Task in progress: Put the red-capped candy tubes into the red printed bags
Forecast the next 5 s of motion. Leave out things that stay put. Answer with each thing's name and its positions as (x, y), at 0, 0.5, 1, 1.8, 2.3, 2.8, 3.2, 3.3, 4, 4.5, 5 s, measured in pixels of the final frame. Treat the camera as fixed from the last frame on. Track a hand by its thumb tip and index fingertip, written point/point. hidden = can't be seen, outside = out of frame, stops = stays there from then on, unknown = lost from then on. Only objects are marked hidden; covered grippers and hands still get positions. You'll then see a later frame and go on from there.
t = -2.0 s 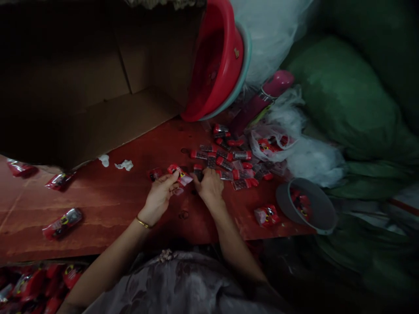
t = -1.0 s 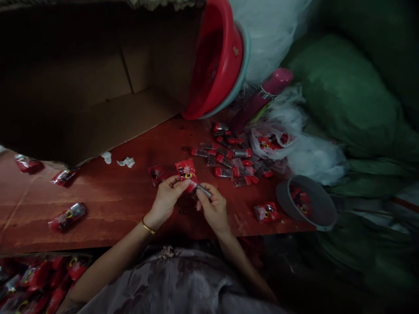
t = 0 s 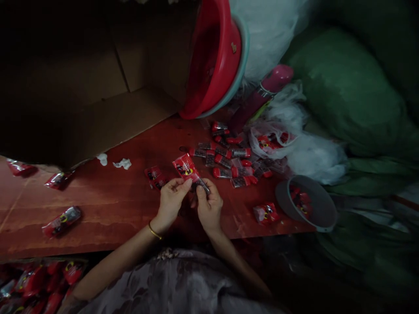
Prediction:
red printed bag: (185, 167) (169, 166) (164, 175) (64, 194) stops
red-capped candy tube: (199, 181) (186, 178) hidden hidden hidden hidden hidden hidden hidden hidden hidden
red printed bag: hidden hidden hidden (175, 180) (181, 168) (166, 179) (170, 176) (170, 176) (178, 181) (180, 177) (174, 174)
red-capped candy tube: hidden hidden hidden (200, 180) (199, 179) (198, 178) (197, 178) (197, 179) (191, 198) (194, 190) (184, 186)
left hand: (192, 180)/(189, 183) (185, 173)/(189, 177) (177, 179)/(180, 182) (178, 182)/(180, 176) (180, 177)/(173, 161) (171, 176)/(167, 180) (171, 173)/(167, 178) (170, 172)/(166, 177) (179, 179)/(180, 179) (190, 189)/(186, 190) (185, 180)/(184, 184)
right hand: (198, 186)/(196, 184) (190, 186)/(187, 184) (172, 187)/(178, 192) (197, 185)/(197, 177) (188, 175)/(186, 184) (192, 185)/(193, 178) (200, 183)/(202, 171) (202, 185)/(200, 178) (199, 192)/(190, 197) (202, 189)/(194, 187) (191, 186)/(187, 181)

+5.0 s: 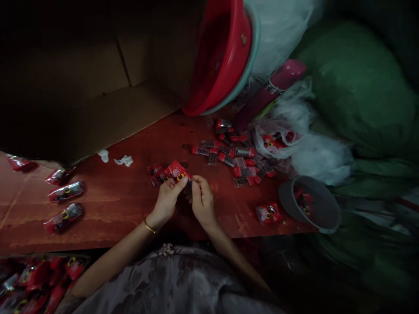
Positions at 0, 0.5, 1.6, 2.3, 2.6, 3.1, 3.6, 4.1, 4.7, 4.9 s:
red printed bag: (177, 173) (166, 175) (89, 192) stops
red printed bag: hidden hidden (184, 178) (192, 169) (187, 171) (194, 177) (189, 177) (187, 180) (186, 175) (185, 176)
red-capped candy tube: hidden hidden (221, 178) (221, 178) (221, 178) (225, 179) (218, 197) (206, 197) (202, 191) (202, 191)
left hand: (189, 179)/(188, 183) (172, 179)/(171, 182) (175, 180)/(178, 171) (178, 171)/(174, 158) (189, 176)/(187, 180) (196, 173)/(189, 178) (190, 173)/(187, 179) (192, 177)/(189, 182) (198, 186)/(193, 186) (197, 187)/(194, 189)
right hand: (195, 185)/(190, 180) (207, 177)/(207, 174) (182, 176)/(182, 177) (200, 170)/(198, 180) (195, 175)/(191, 181) (222, 179)/(228, 184) (221, 198)/(218, 192) (209, 198)/(207, 193) (203, 193)/(201, 190) (201, 194)/(201, 189)

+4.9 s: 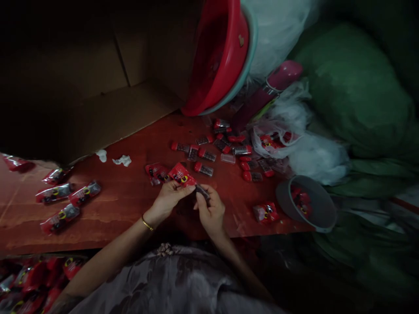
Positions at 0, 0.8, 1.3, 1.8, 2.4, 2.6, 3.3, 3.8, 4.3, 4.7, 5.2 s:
red printed bag: (182, 175) (181, 173) (172, 178) (84, 191) stops
red printed bag: hidden hidden hidden (175, 179) (180, 172) (187, 167) (179, 181) (179, 178) (183, 183) (181, 176) (174, 176)
red-capped candy tube: (204, 168) (204, 168) (204, 168) (202, 175) (205, 175) (205, 175) (205, 175) (206, 189) (196, 196) (194, 190) (187, 190)
left hand: (195, 186)/(191, 189) (192, 184)/(194, 192) (182, 187)/(182, 191) (110, 183)/(122, 180) (178, 174)/(179, 169) (180, 174)/(179, 162) (180, 176)/(176, 179) (178, 173)/(176, 176) (182, 177)/(181, 179) (190, 184)/(189, 184) (191, 187)/(195, 182)
right hand: (199, 194)/(198, 189) (192, 188)/(191, 186) (181, 188)/(184, 190) (205, 180)/(205, 171) (188, 185)/(188, 176) (186, 177)/(182, 177) (193, 183)/(191, 180) (213, 190)/(205, 188) (204, 193)/(196, 199) (202, 189)/(193, 191) (195, 190)/(186, 192)

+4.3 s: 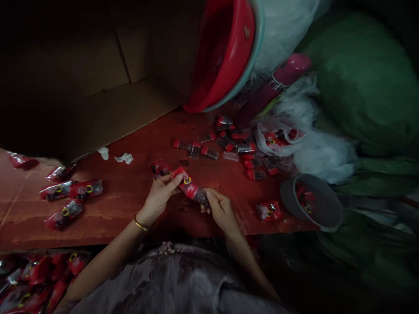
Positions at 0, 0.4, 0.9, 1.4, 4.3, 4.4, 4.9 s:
red printed bag: (185, 181) (183, 174) (176, 174) (175, 172) hidden hidden hidden
red-capped candy tube: (198, 194) (196, 188) (189, 188) (186, 185) hidden hidden hidden
left hand: (184, 175)/(183, 177) (192, 182)/(191, 182) (193, 185)/(197, 180) (187, 179)/(193, 183) (156, 188)/(150, 173) (166, 188)/(162, 170) (165, 185)/(165, 171)
right hand: (207, 191)/(198, 197) (205, 187)/(195, 189) (197, 188)/(188, 190) (195, 184)/(189, 188) (193, 173)/(201, 169) (220, 149)/(227, 151) (240, 129)/(246, 130)

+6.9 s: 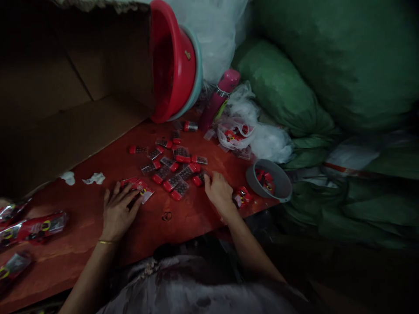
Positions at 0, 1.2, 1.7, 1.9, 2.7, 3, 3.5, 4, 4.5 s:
red printed bag: (143, 190) (143, 190) (147, 189) (145, 189) (146, 192) (150, 187) (158, 187) (164, 193) (162, 189)
red-capped candy tube: (200, 179) (203, 189) (198, 186) (198, 186) (198, 186) (198, 186) (199, 186) (179, 212) (174, 206)
left hand: (140, 198)/(139, 191) (139, 197)/(139, 190) (143, 193)/(144, 187) (139, 190)/(140, 184) (150, 196)/(149, 195) (152, 194)/(152, 193) (155, 186)/(153, 190) (160, 191)/(159, 198) (164, 197)/(164, 195)
right hand: (205, 176)/(211, 173) (213, 176)/(211, 171) (200, 180)/(200, 174) (174, 188)/(173, 182) (153, 195)/(156, 205) (158, 194)/(159, 204) (203, 192)/(202, 184) (184, 212)/(180, 216) (177, 206)/(174, 212)

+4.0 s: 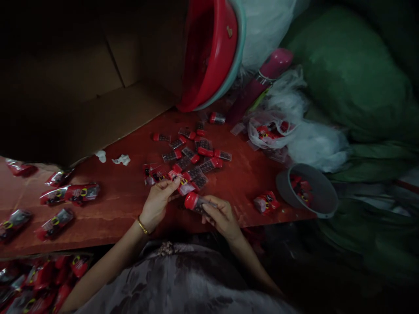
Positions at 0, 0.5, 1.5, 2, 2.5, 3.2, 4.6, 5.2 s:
red printed bag: (181, 182) (178, 179) (166, 167) (185, 162) (179, 163) (189, 179) (177, 178) (176, 172)
red-capped candy tube: (197, 203) (192, 197) (190, 193) (175, 203) (186, 190) (202, 176) (189, 195) (189, 186)
left hand: (181, 180)/(178, 186) (184, 185)/(183, 184) (169, 167)/(172, 170) (184, 167)/(191, 169) (181, 165)/(182, 172) (191, 185)/(192, 192) (176, 172)/(174, 175) (182, 180)/(176, 178)
right hand: (202, 204)/(197, 207) (195, 197)/(191, 202) (194, 202)/(188, 190) (182, 200)/(175, 208) (194, 196)/(185, 194) (196, 180)/(200, 175) (205, 201)/(192, 194) (200, 194)/(191, 183)

